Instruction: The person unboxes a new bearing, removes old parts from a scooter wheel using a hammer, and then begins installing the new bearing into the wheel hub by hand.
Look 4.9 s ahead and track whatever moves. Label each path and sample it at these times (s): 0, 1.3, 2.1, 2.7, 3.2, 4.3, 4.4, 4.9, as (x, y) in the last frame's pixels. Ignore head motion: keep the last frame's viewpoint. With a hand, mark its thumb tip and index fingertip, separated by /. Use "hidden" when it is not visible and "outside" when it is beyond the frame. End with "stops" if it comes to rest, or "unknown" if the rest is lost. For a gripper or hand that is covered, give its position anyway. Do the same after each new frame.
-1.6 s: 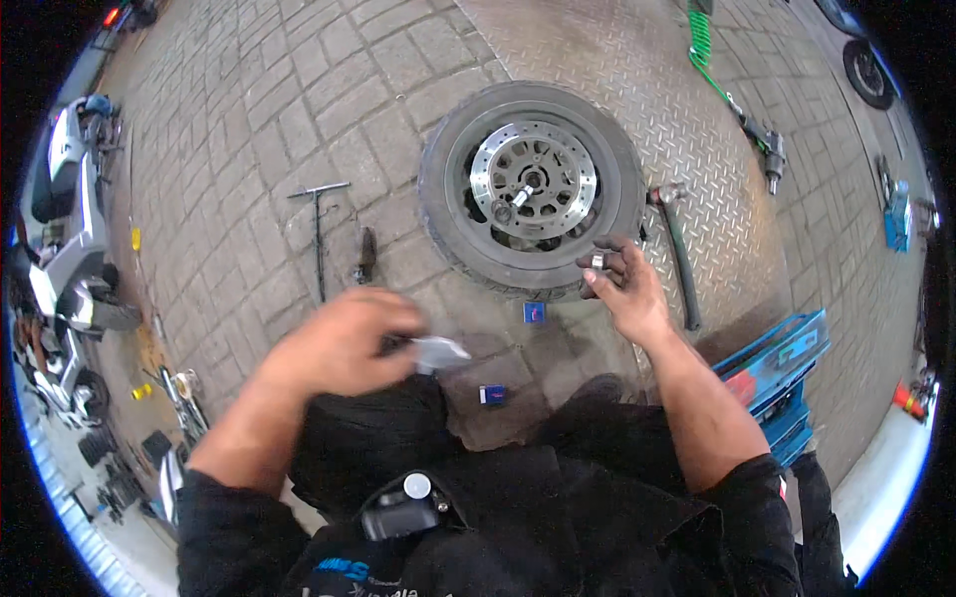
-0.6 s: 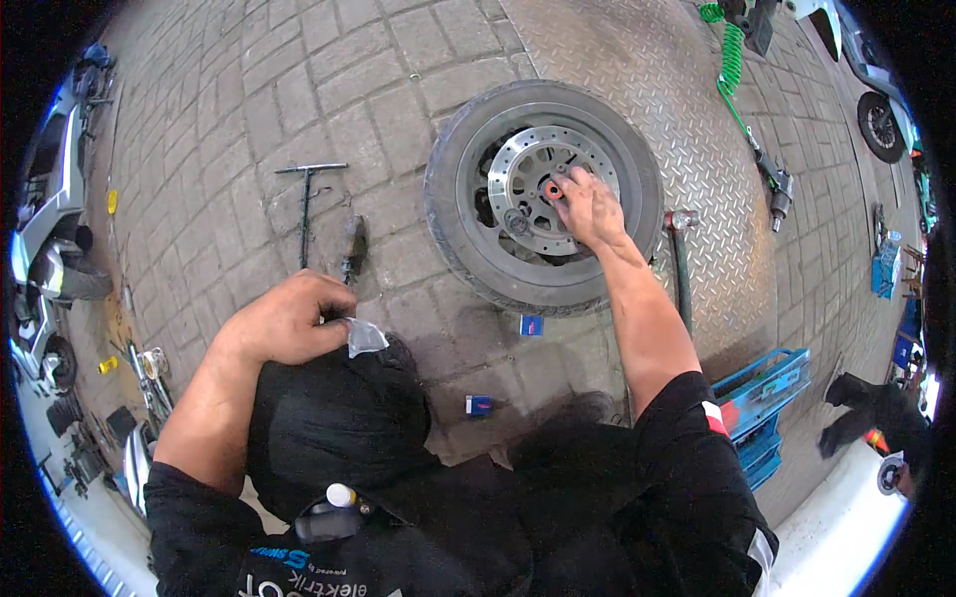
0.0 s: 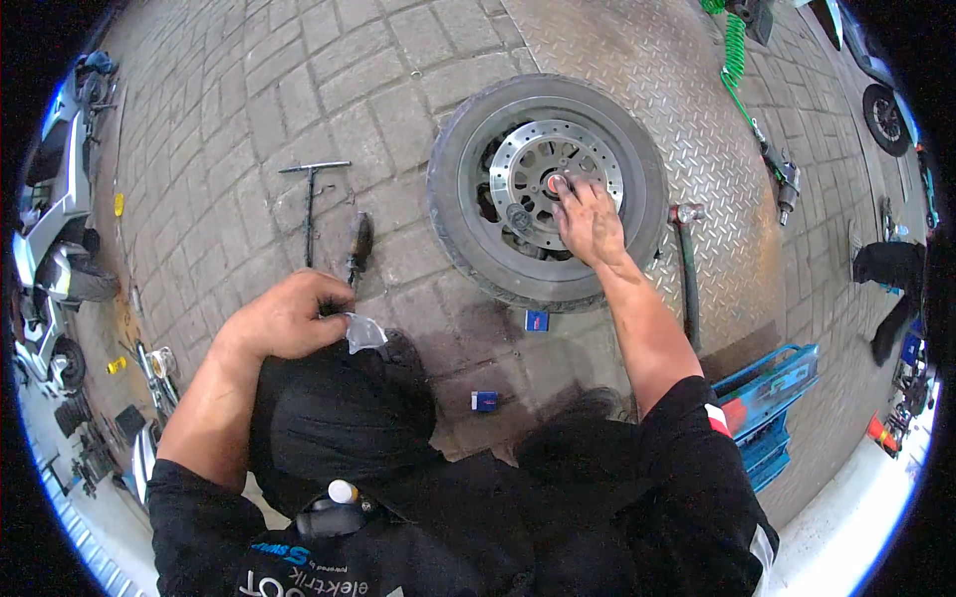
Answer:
clear plastic wrapper: (364, 333) (363, 340) hidden hidden hidden hidden hidden (631, 309)
small blue bearing box with white flap: (484, 401) (484, 401) (484, 401) (484, 401) (484, 401) (627, 325) (624, 326) (630, 319)
blue cantilever toolbox: (765, 406) (765, 406) (730, 427) (724, 420) (728, 404) (753, 414) stops
left hand: (340, 325)/(343, 314) (374, 326)/(376, 315) (443, 354)/(436, 340) (451, 334)/(470, 312) (499, 348)/(526, 339) (626, 343)/(612, 314) (624, 345)/(613, 318) (628, 315)/(645, 289)
right hand: (559, 208)/(561, 179) (692, 290)/(708, 249) (755, 415)/(760, 421) (757, 424)/(765, 429) (793, 362)/(808, 356) (640, 348)/(647, 312) (639, 348)/(646, 313) (641, 339)/(648, 312)

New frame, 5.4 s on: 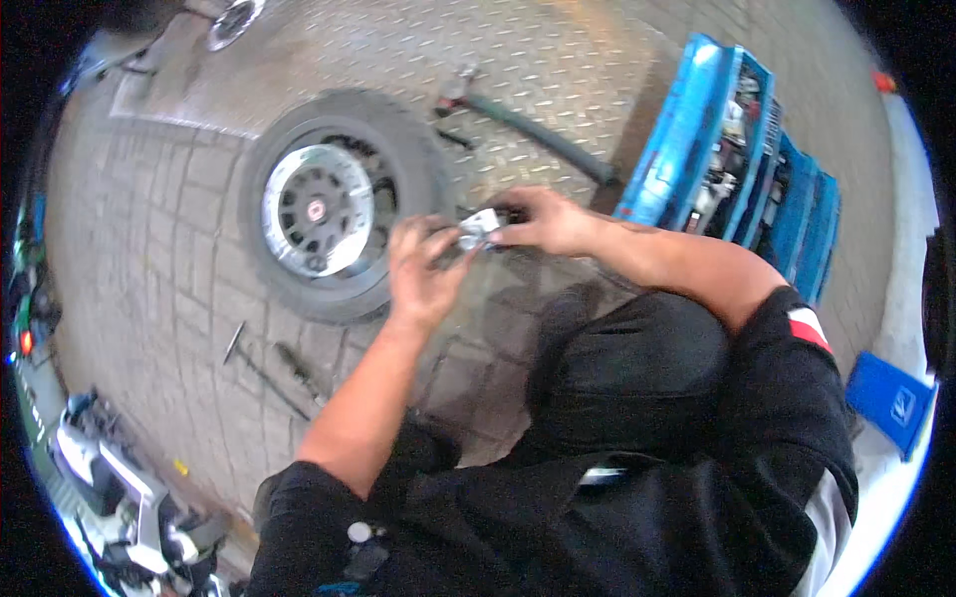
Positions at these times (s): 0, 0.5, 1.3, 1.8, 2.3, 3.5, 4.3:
small blue bearing box with white flap: (485, 222) (478, 236) (449, 329) (452, 323) stops
chrome socket: hidden hidden hidden hidden hidden (357, 250) (336, 249)
left hand: (464, 249)/(453, 238) (465, 262)/(473, 241) (439, 335)/(458, 312) (428, 332)/(449, 297) (429, 327)/(446, 295) (351, 258)/(347, 231) (299, 260)/(339, 203)
right hand: (488, 241)/(486, 213) (486, 260)/(484, 232) (678, 86)/(680, 89) (749, 131)/(756, 125) (746, 130)/(757, 123) (376, 235)/(372, 222) (368, 258)/(336, 219)

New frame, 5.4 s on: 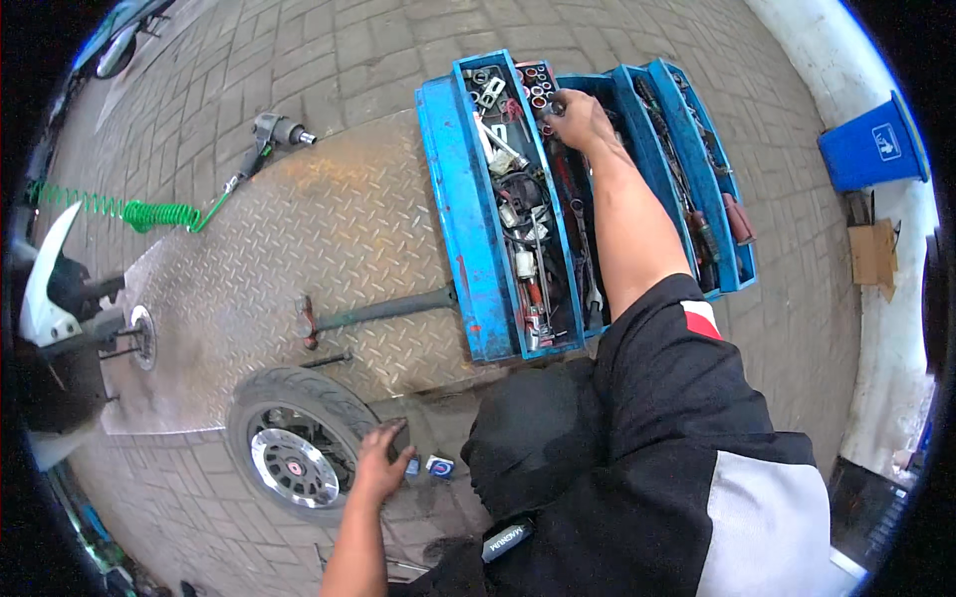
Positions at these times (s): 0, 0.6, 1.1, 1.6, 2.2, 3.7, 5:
chrome socket: hidden hidden (590, 148) (349, 444) (305, 500) (287, 462) (296, 453)
red-headed hammer with green handle: (376, 310) (376, 310) (376, 310) (376, 310) (359, 305) (296, 360) (311, 439)
left hand: (413, 451)/(401, 422) (410, 465)/(382, 418) (408, 458)/(385, 417) (375, 433)/(310, 419) (301, 510)/(294, 489) (289, 460)/(279, 457) (305, 452)/(289, 447)
right hand: (549, 113)/(554, 96) (550, 134)/(539, 112) (570, 146)/(576, 135) (331, 434)/(342, 413) (352, 324)/(336, 302) (317, 394)/(313, 377) (325, 454)/(317, 433)

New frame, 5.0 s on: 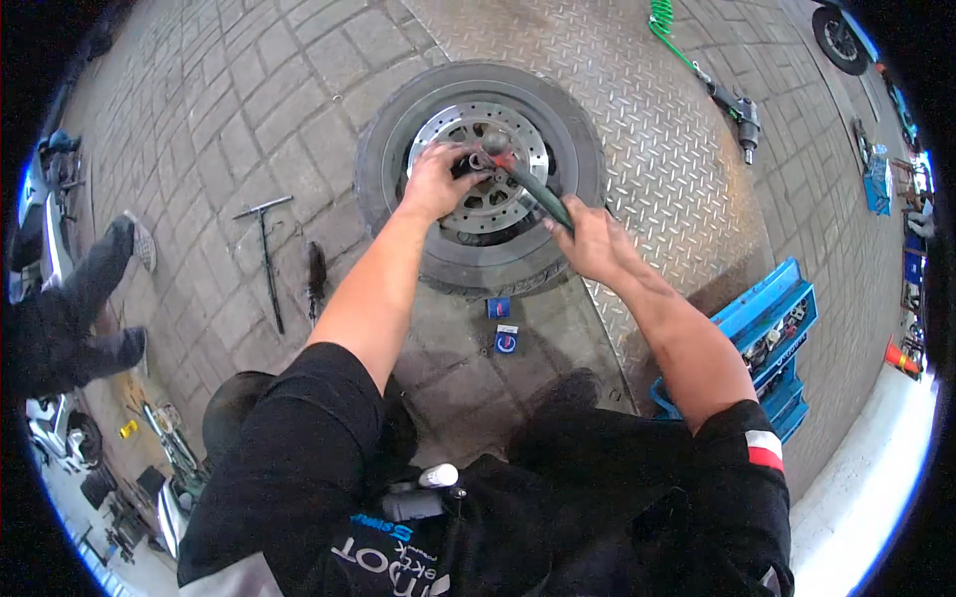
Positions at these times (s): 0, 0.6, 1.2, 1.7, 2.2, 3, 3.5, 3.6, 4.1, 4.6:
chrome socket: (474, 161) (475, 161) (474, 159) (456, 169) (468, 159) (471, 159) (470, 159) (475, 159) (459, 165) (479, 156)
red-headed hammer with green handle: (544, 196) (535, 192) (559, 175) (530, 204) (545, 176) (553, 178) (577, 154) (571, 182) (534, 201) (572, 159)
right hand: (554, 225)/(567, 209) (539, 223)/(554, 205) (549, 213)/(566, 196) (546, 228)/(560, 215) (553, 212)/(569, 197) (551, 212)/(568, 192) (562, 204)/(572, 170) (562, 215)/(575, 186) (541, 228)/(559, 213) (571, 195)/(582, 173)

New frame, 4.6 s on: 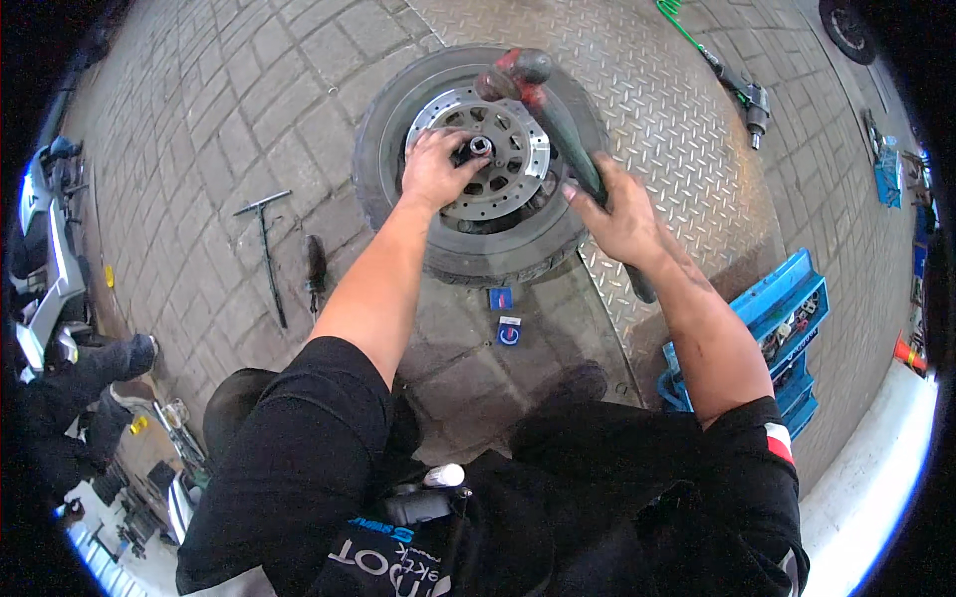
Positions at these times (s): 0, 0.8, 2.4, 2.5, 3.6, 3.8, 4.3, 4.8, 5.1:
red-headed hammer with green handle: (571, 146) (547, 172) (545, 189) (551, 180) (534, 184) (543, 165) (536, 177) stops
right hand: (571, 184)/(584, 161) (552, 194)/(568, 176) (552, 205)/(566, 193) (553, 201)/(568, 190) (549, 206)/(561, 191) (556, 203)/(568, 188) (547, 202)/(563, 188) stops

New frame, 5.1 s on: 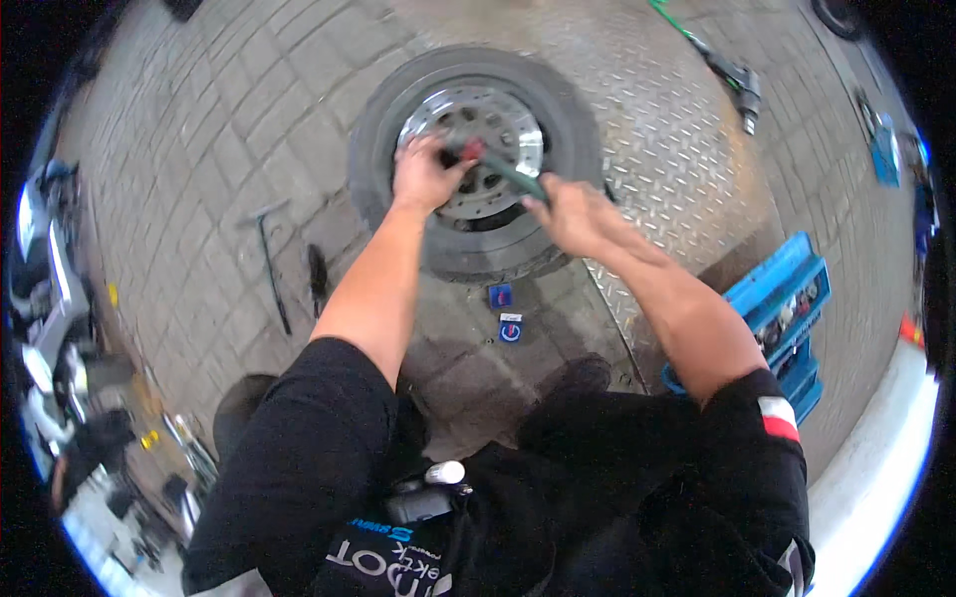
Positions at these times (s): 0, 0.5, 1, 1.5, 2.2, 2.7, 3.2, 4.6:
chrome socket: (451, 155) (459, 151) (467, 152) (467, 152) (467, 152) (467, 152) (467, 152) (308, 347)
red-headed hammer with green handle: (520, 179) (636, 160) (517, 175) (531, 155) (520, 125) (580, 132) (682, 195) (683, 240)
left hand: (469, 164)/(451, 145) (467, 173)/(451, 135) (478, 172)/(426, 120) (488, 179)/(425, 117) (480, 174)/(426, 119) (483, 175)/(450, 126) (477, 161)/(449, 128) (312, 372)/(318, 353)
right hand: (530, 199)/(550, 189) (619, 180)/(631, 177) (542, 200)/(555, 180) (545, 180)/(560, 166) (538, 180)/(548, 161) (604, 180)/(609, 161) (682, 206)/(692, 207) (435, 169)/(447, 145)

